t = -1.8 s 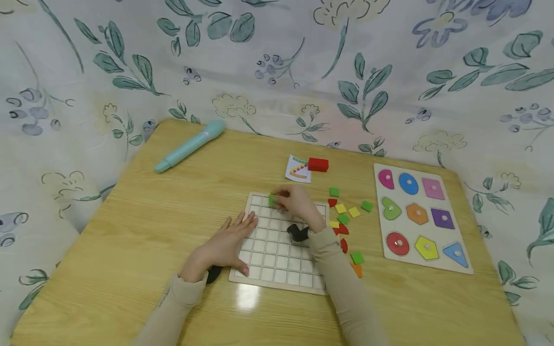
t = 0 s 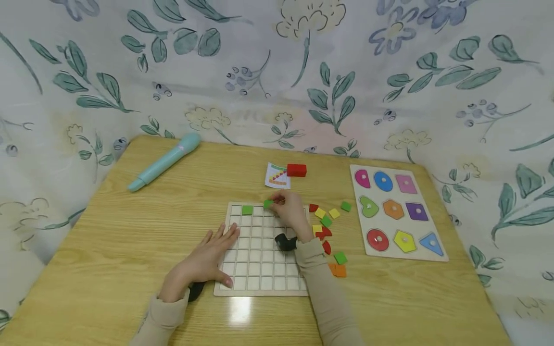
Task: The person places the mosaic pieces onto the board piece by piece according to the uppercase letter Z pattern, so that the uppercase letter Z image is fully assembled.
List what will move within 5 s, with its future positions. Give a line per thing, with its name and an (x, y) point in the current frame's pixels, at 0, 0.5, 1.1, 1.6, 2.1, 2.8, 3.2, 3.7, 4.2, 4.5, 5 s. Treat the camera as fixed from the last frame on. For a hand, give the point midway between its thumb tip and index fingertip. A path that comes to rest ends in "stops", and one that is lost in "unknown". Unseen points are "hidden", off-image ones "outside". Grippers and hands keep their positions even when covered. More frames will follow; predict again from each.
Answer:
green square tile: (267, 204) (257, 211) (262, 211) stops
green square tile: (346, 206) (346, 206) (346, 206) (346, 206) (322, 196) (272, 211) stops
green square tile: (326, 220) (326, 220) (326, 220) (326, 220) (326, 220) (326, 220) (326, 220) (326, 220) (320, 216) (296, 213) (282, 212)
right hand: (265, 202) (254, 210) (321, 193) (338, 205) (316, 197) (268, 208) (304, 202) (324, 221) (315, 210) (290, 205) (277, 207)

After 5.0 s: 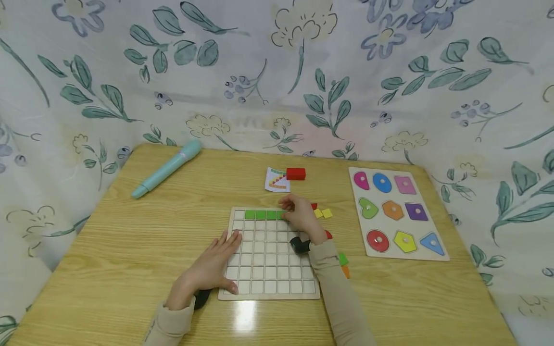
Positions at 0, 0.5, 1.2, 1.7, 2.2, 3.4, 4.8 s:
green square tile: (343, 259) (343, 259) (339, 245) (303, 217) (293, 217) stops
yellow square tile: (327, 212) (327, 212) (327, 212) hidden hidden (295, 215) (283, 225)
right hand: (276, 210) (316, 222) (330, 241) (298, 209) (294, 206) (292, 207) (312, 210)

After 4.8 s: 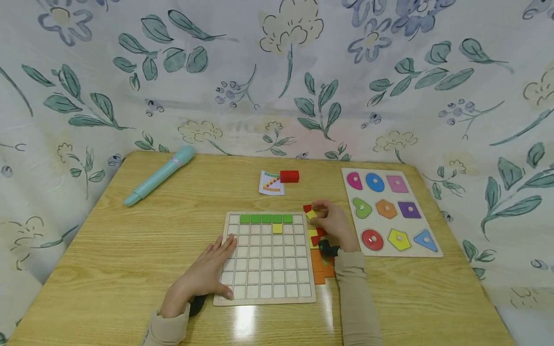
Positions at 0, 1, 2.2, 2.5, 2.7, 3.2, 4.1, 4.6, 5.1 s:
yellow square tile: (312, 214) (273, 229) (264, 238) stops
yellow square tile: (313, 233) (313, 233) (313, 233) (313, 233) (314, 236) (282, 232) (255, 251) stops
right hand: (306, 212) (268, 219) (311, 228) (316, 226) (307, 230) (278, 224) (251, 237) (256, 236) (288, 228)

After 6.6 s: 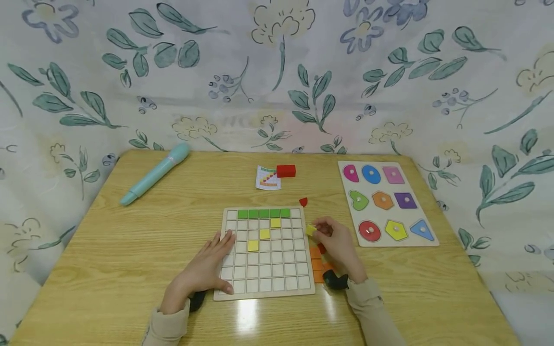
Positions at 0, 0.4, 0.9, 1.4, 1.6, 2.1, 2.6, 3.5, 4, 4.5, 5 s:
yellow square tile: (311, 232) (254, 244) (239, 259) stops
orange square tile: (315, 253) (315, 253) (315, 253) (315, 253) (315, 253) (315, 253) (316, 252) (241, 270) stops
right hand: (306, 230) (252, 241) (235, 256) (288, 241) (307, 246) (311, 253) (307, 248) (233, 259) (241, 259) (324, 253) (338, 243)

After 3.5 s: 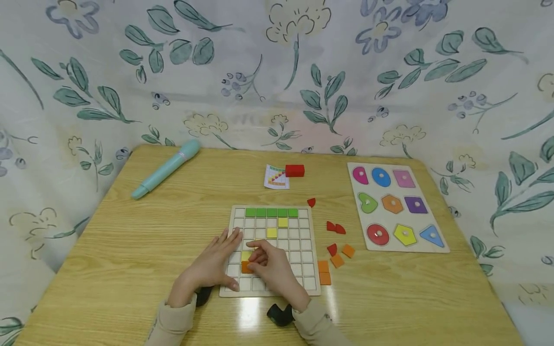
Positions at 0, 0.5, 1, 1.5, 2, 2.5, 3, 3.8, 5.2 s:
orange square tile: (348, 251) (348, 251) (348, 251) (348, 251) (327, 250) (262, 265) (259, 270) stops
orange square tile: (337, 260) (337, 260) (337, 260) (337, 260) (337, 260) (337, 260) (337, 260) (337, 260) (272, 270)
right hand: (241, 256) (248, 257) (331, 254) (346, 245) (326, 242) (256, 254) (251, 262) (336, 249) (264, 261)

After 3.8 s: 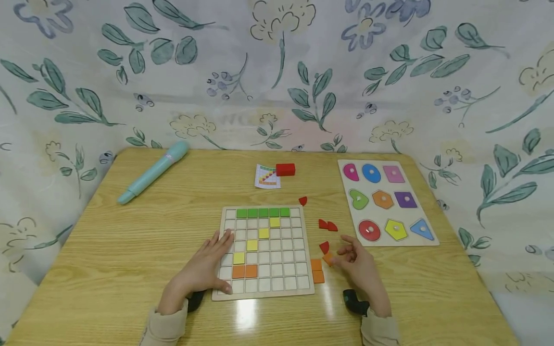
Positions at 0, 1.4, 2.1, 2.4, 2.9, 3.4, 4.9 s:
orange square tile: (329, 259) (264, 271) stops
orange square tile: (316, 264) (316, 264) (316, 264) (318, 267) (311, 258) (279, 269) (278, 270)
orange square tile: (319, 277) (319, 277) (319, 277) (319, 277) (319, 277) hidden (318, 259)
right hand: (329, 247) (257, 263) (312, 255) (311, 264) (309, 251) (274, 262) (311, 257)

